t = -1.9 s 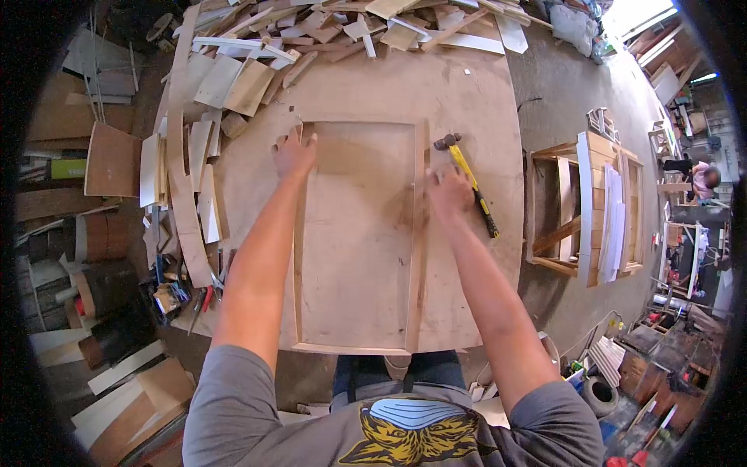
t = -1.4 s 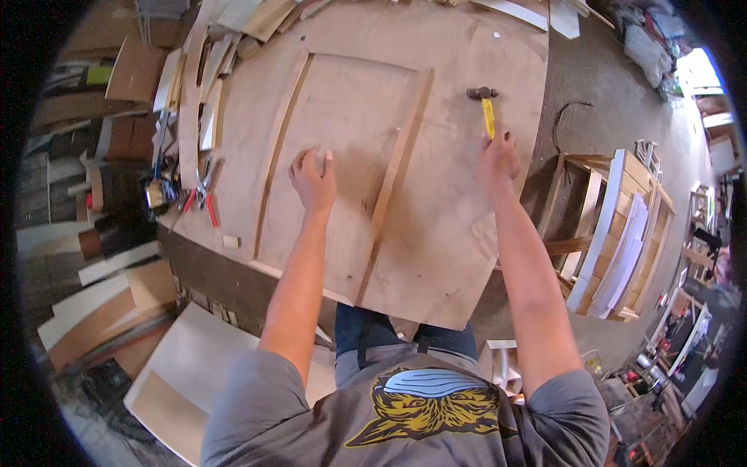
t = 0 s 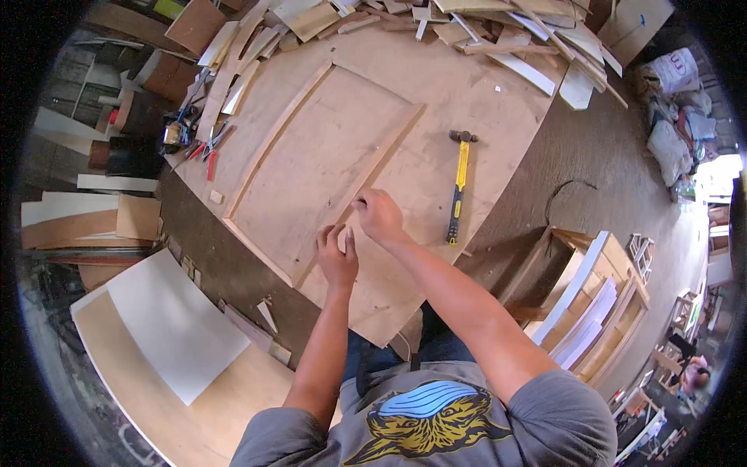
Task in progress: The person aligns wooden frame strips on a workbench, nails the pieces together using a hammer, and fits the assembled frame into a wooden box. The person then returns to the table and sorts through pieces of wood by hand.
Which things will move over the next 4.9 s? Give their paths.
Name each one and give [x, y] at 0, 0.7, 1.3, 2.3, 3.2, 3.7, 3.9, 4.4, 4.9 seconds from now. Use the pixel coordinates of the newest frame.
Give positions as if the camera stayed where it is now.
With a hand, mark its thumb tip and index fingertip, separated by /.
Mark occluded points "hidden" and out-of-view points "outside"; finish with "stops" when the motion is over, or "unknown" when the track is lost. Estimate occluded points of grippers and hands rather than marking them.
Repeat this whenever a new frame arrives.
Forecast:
left hand: [350, 232]/[341, 226] [362, 211]/[369, 215] [407, 117]/[404, 118] [393, 86]/[376, 78] stops
right hand: [356, 204]/[359, 204] [371, 207]/[373, 206] [434, 113]/[434, 113] [428, 91]/[428, 90] [428, 92]/[426, 92] [425, 91]/[422, 90] [425, 92]/[424, 89] [426, 93]/[425, 90] [426, 90]/[425, 84]

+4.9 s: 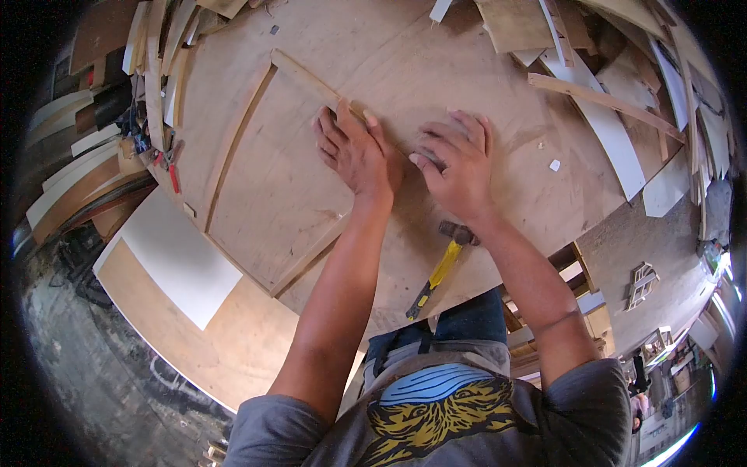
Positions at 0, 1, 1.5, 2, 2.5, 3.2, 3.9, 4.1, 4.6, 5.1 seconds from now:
yellow-handled hammer: [441, 269] [467, 239] [477, 138] [471, 141] [474, 140] [472, 140] [478, 133] [476, 144] stops
rectangular wooden frame: [293, 177] [286, 198] [285, 183] [280, 179] [280, 178] [279, 176] stops
right hand: [421, 154]/[422, 142] [461, 268]/[478, 262] [503, 168]/[494, 136] [495, 177]/[485, 145] [500, 172]/[488, 140] stops

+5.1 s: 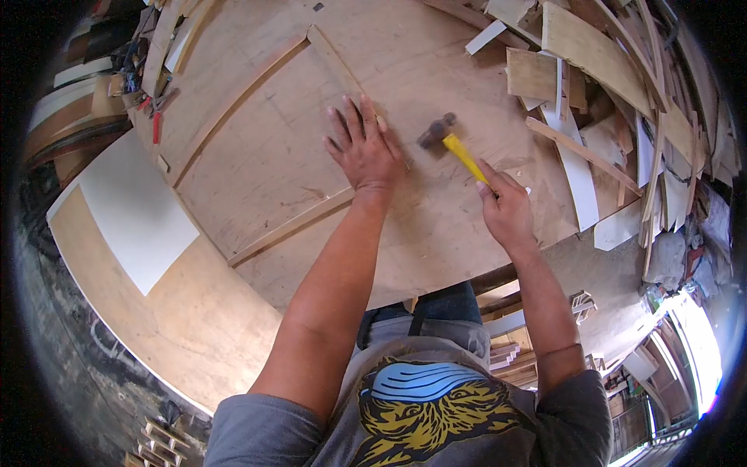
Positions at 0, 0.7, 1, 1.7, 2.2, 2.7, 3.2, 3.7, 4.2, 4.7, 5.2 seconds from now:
yellow-handled hammer: [466, 158] [456, 165] [465, 156] [460, 163] [460, 162] [457, 168] [458, 169] [453, 176] [446, 181] [493, 174] [506, 208]
rectangular wooden frame: [281, 146] [281, 145] [280, 144] [280, 144] [280, 144] [282, 144] [283, 144] [283, 144] [283, 143] [284, 149] [267, 175]
right hand: [481, 186]/[479, 158] [475, 193]/[472, 164] [478, 192]/[476, 162] [476, 194]/[475, 168] [474, 194]/[473, 168] [468, 203]/[469, 177] [470, 203]/[471, 177] [466, 212]/[466, 185] [464, 211]/[466, 185] [497, 203]/[504, 183] [434, 231]/[450, 213]

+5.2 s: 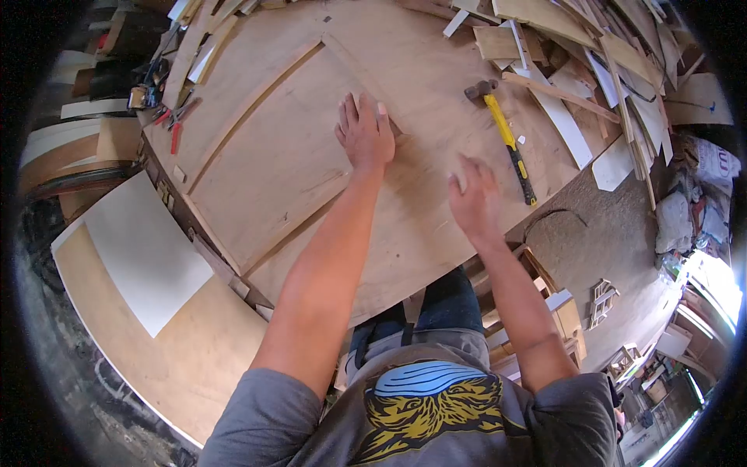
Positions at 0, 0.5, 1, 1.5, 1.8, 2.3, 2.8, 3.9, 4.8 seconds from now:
rectangular wooden frame: [292, 149] [267, 176] [284, 203] [309, 226] [305, 224] [300, 214] [237, 240] [144, 351] [162, 358]
left hand: [382, 109]/[360, 91] [280, 244]/[266, 229] [310, 275]/[300, 257] [328, 287]/[321, 272] [263, 227]/[251, 213] [250, 178]/[250, 172] [163, 210]/[176, 210] [74, 316]/[77, 304] [83, 355]/[77, 348]
right hand: [451, 176]/[461, 157] [315, 236]/[330, 224] [324, 238]/[349, 229] [353, 268]/[381, 258] [347, 263]/[373, 259] [348, 254]/[368, 251] [320, 313]/[342, 313] [257, 355]/[268, 365] [281, 333]/[294, 339]

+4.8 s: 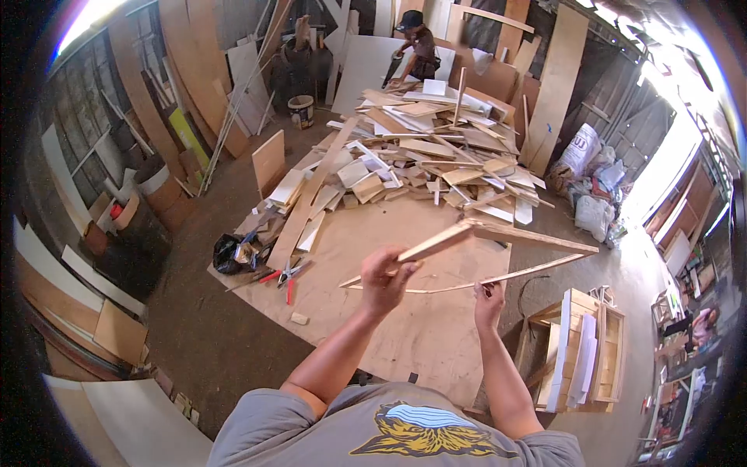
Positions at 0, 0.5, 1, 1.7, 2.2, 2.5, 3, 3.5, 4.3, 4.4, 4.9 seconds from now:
rectangular wooden frame: [461, 259] [437, 229] [415, 234] [472, 251] [520, 273] [518, 271] [545, 289] [535, 279] [533, 284] [531, 286] [527, 279]
left hand: [411, 258]/[405, 253] [340, 225]/[348, 220] [337, 225]/[349, 218] [354, 251]/[359, 261] [463, 252]/[461, 235] [447, 253]/[445, 243] [423, 247]/[421, 237] [418, 258]/[416, 248] [527, 267]/[526, 247] [532, 264]/[531, 245] [466, 222]/[471, 222]
right hand: [478, 284]/[485, 279] [491, 278]/[498, 274] [499, 285]/[509, 279] [518, 244]/[526, 236] [497, 263]/[503, 246] [554, 283]/[573, 278] [618, 282]/[629, 275] [599, 268]/[613, 260] [549, 266]/[566, 251] [541, 265]/[559, 249] [577, 280]/[608, 275]

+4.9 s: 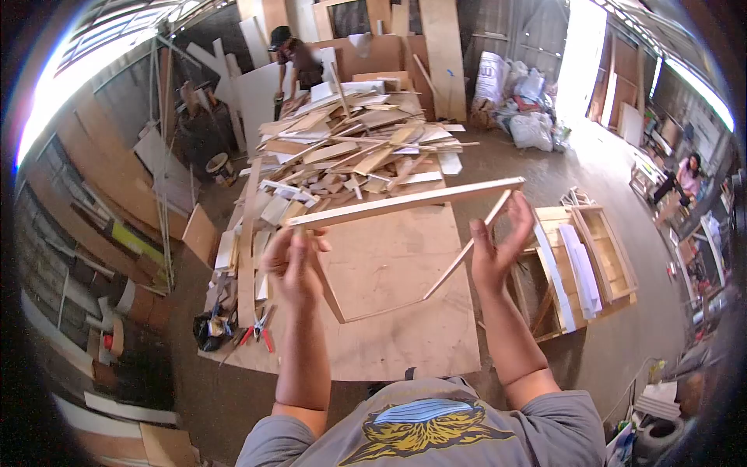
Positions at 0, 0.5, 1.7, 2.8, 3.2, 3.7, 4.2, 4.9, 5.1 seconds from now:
rectangular wooden frame: [397, 251] [398, 236] [462, 231] [647, 279] [649, 267] [641, 253] [617, 246] [608, 249] [609, 250]
left hand: [296, 232]/[309, 226] [261, 247]/[269, 230] [356, 252]/[387, 248] [605, 252]/[612, 262] [618, 239]/[622, 248] [621, 225]/[620, 228] [600, 234]/[591, 229] [590, 238]/[581, 231] [588, 240]/[580, 230]
right hand: [472, 220]/[516, 195] [479, 211]/[488, 199] [554, 218]/[561, 208] [659, 367]/[664, 365] [673, 339]/[672, 337] [664, 309]/[664, 308] [644, 284]/[644, 282] [636, 284]/[635, 283] [637, 283]/[636, 283]

